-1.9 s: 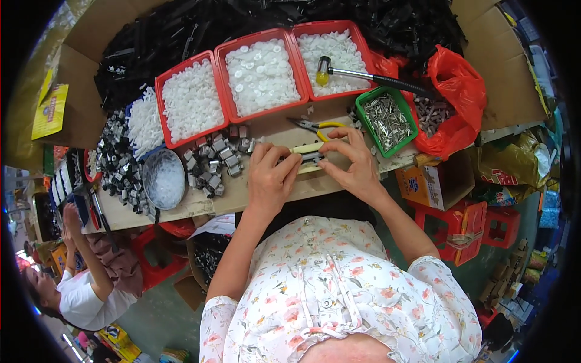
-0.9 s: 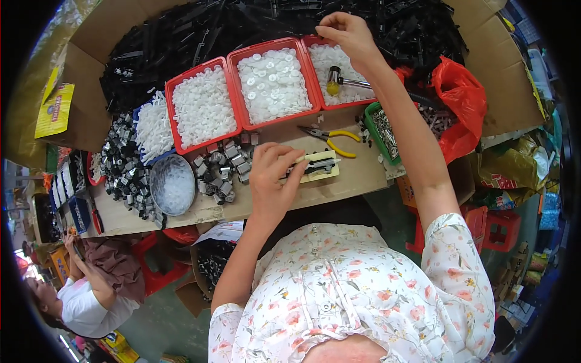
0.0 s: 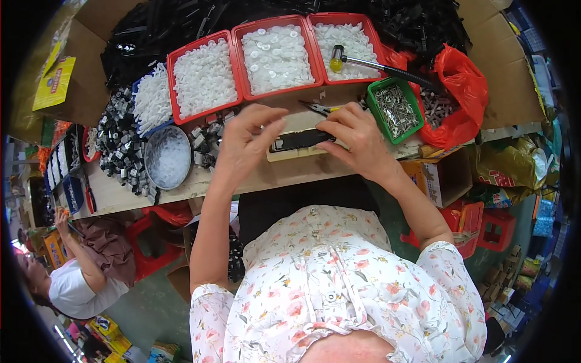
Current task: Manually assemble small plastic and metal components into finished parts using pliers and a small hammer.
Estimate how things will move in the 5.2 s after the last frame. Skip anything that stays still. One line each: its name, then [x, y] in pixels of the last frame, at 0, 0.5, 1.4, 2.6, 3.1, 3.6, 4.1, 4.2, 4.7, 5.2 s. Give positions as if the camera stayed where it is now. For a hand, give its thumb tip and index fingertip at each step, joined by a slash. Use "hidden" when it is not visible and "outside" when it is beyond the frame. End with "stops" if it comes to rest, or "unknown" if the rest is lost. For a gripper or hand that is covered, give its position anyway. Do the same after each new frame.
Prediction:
small hammer with yellow tip and black handle: [382, 67] [382, 67] [373, 69] [338, 146] [323, 149] [380, 140] [379, 131] [379, 90] [378, 66] [378, 66]
yellow-handled pliers: [325, 110] [325, 110] [325, 110] [325, 110] [325, 110] [325, 110] [325, 110] [325, 110] [325, 110] [337, 116]
black plastic gearbox housing with motor and gears: [301, 142] [297, 145] [307, 142] [297, 142] [297, 141] [303, 141] [302, 142] [302, 142] [301, 129] [290, 153]
long black plastic cover: [303, 139] [297, 141] [308, 139] [294, 139] [297, 138] [304, 139] [302, 139] [302, 141] [300, 127] [292, 151]
left hand: [284, 129]/[287, 117] [267, 136]/[265, 123] [298, 151]/[300, 139] [318, 168]/[316, 151] [318, 173]/[317, 156] [301, 164]/[298, 148] [316, 157]/[314, 140] [316, 150]/[315, 132] [308, 137]/[305, 124] [317, 141]/[297, 137]
right hand: [324, 147]/[322, 126] [313, 149]/[313, 133] [375, 76]/[370, 63] [338, 147]/[331, 135] [319, 151]/[308, 136] [365, 138]/[362, 115] [374, 132]/[369, 117] [375, 93]/[373, 79] [353, 120]/[351, 106] [350, 125]/[345, 119]

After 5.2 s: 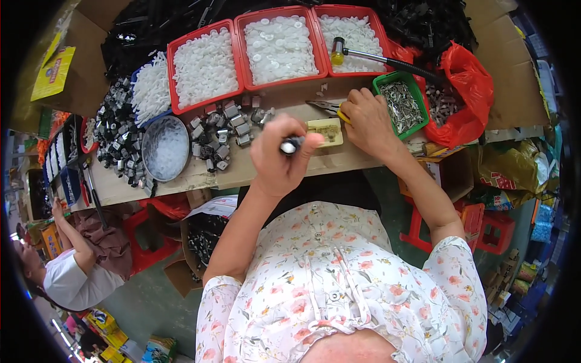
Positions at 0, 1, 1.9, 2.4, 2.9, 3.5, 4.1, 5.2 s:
yellow-handled pliers: [340, 110] [352, 143] [361, 151] [363, 168] [358, 135] [347, 139] [349, 139] [330, 151]
black plastic gearbox housing with motor and gears: [290, 146] [302, 148] [315, 154] [328, 176] [306, 145] [306, 146] [307, 144] [255, 216]
long black plastic cover: [292, 144] [303, 146] [315, 153] [328, 175] [305, 144] [305, 145] [307, 143] [254, 215]
left hand: [319, 134]/[298, 130] [317, 154]/[307, 136] [332, 164]/[325, 144] [343, 187]/[337, 176] [323, 156]/[323, 145] [325, 154]/[318, 140] [323, 153]/[315, 140] [273, 195]/[277, 212]
right hand: [353, 120]/[348, 114] [364, 149]/[365, 147] [378, 159]/[375, 148] [379, 165]/[373, 159] [384, 142]/[369, 116] [377, 148]/[358, 137] [371, 152]/[364, 143] [350, 163]/[338, 154]

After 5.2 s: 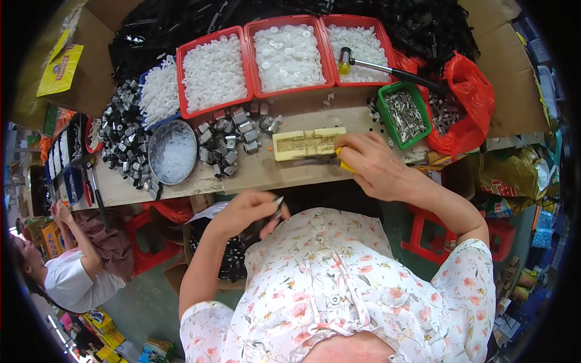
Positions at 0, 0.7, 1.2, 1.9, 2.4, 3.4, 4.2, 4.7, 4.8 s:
yellow-handled pliers: [336, 159] [335, 111] stops
left hand: [280, 201]/[283, 219] [228, 67]/[226, 62] [215, 11]/[205, 3] [292, 158]/[299, 150] [230, 176]/[223, 171] [235, 169]/[226, 168] [252, 173]/[247, 171] [281, 158]/[280, 145] [282, 159]/[283, 144]
right hand: [355, 171]/[344, 162] [355, 128]/[348, 114] [357, 139]/[345, 112] [326, 154]/[323, 145] [338, 153]/[332, 145] [261, 151]/[258, 146] [298, 148]/[296, 140] stops

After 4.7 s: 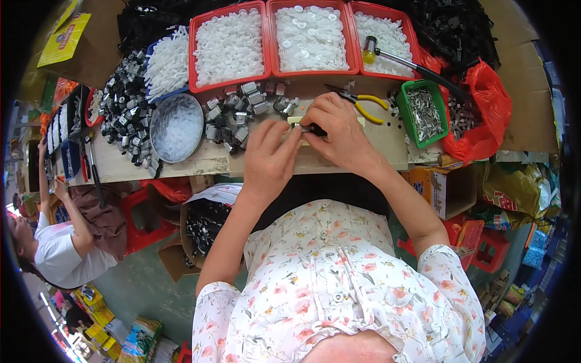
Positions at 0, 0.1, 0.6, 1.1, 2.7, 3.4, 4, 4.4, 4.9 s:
small white plastic gear: hidden hidden hidden hidden [326, 138] [316, 129] stops
thin metal axle pin: hidden hidden hidden hidden [328, 140] [317, 130] hidden hidden hidden
left hand: [295, 142]/[296, 129] [295, 144]/[298, 128] [293, 143]/[295, 125] [240, 55]/[241, 46] [312, 137]/[319, 135] [307, 147]/[302, 139] [315, 150]/[315, 136] [315, 147]/[314, 134] [320, 132]/[315, 124]
right hand: [309, 134]/[311, 123] [310, 135]/[310, 124] [336, 125]/[333, 114] [426, 114]/[429, 108] [331, 141]/[333, 134] [325, 131]/[324, 124] [323, 130]/[322, 123] [324, 129]/[319, 121] [427, 115]/[429, 109]

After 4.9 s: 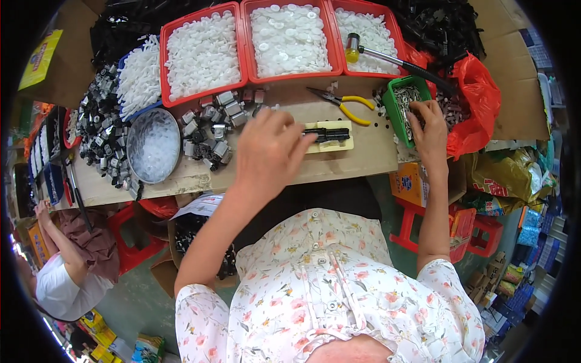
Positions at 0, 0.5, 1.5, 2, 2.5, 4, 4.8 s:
round white plastic gear: hidden hidden hidden hidden [316, 89] [314, 132] [303, 138]
thin metal axle pin: hidden hidden [361, 90] [346, 86] [322, 89] [317, 134] hidden
left hand: [304, 140]/[298, 132] [301, 51]/[305, 43] [299, 48]/[298, 46] [291, 57]/[288, 47] [319, 92]/[319, 88] [313, 136]/[309, 126] [293, 155]/[293, 142]
right hand: [414, 111]/[416, 105] [411, 107]/[413, 105] [370, 92]/[363, 84] [357, 90]/[349, 80] [335, 95]/[327, 81] [323, 139]/[325, 129] [316, 146]/[315, 138]

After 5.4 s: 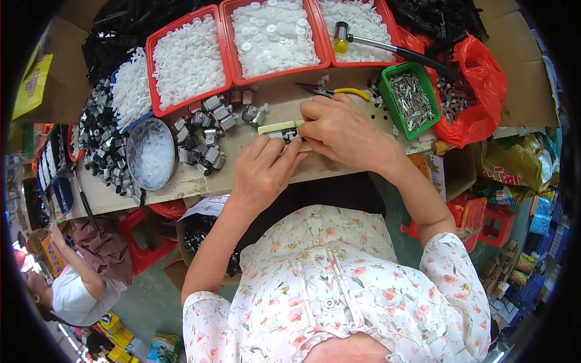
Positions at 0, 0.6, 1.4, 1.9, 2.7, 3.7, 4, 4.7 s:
small white plastic gear: hidden hidden hidden hidden [357, 83] [332, 109] [325, 117] [312, 126]
thin metal axle pin: hidden hidden hidden hidden [370, 85] [335, 111] [328, 116] [314, 127]
left hand: [299, 156]/[297, 142] [295, 154]/[298, 144] [360, 54]/[359, 53] [355, 52]/[362, 53] [345, 85]/[348, 79] [323, 107]/[326, 104] [318, 107]/[321, 107] [316, 138]/[314, 120]
right hand: [312, 143]/[315, 137] [313, 143]/[305, 129] [408, 97]/[409, 93] [412, 99]/[412, 95] [380, 92]/[383, 88] [340, 119]/[346, 115] [336, 119]/[335, 107] [322, 132]/[323, 123]

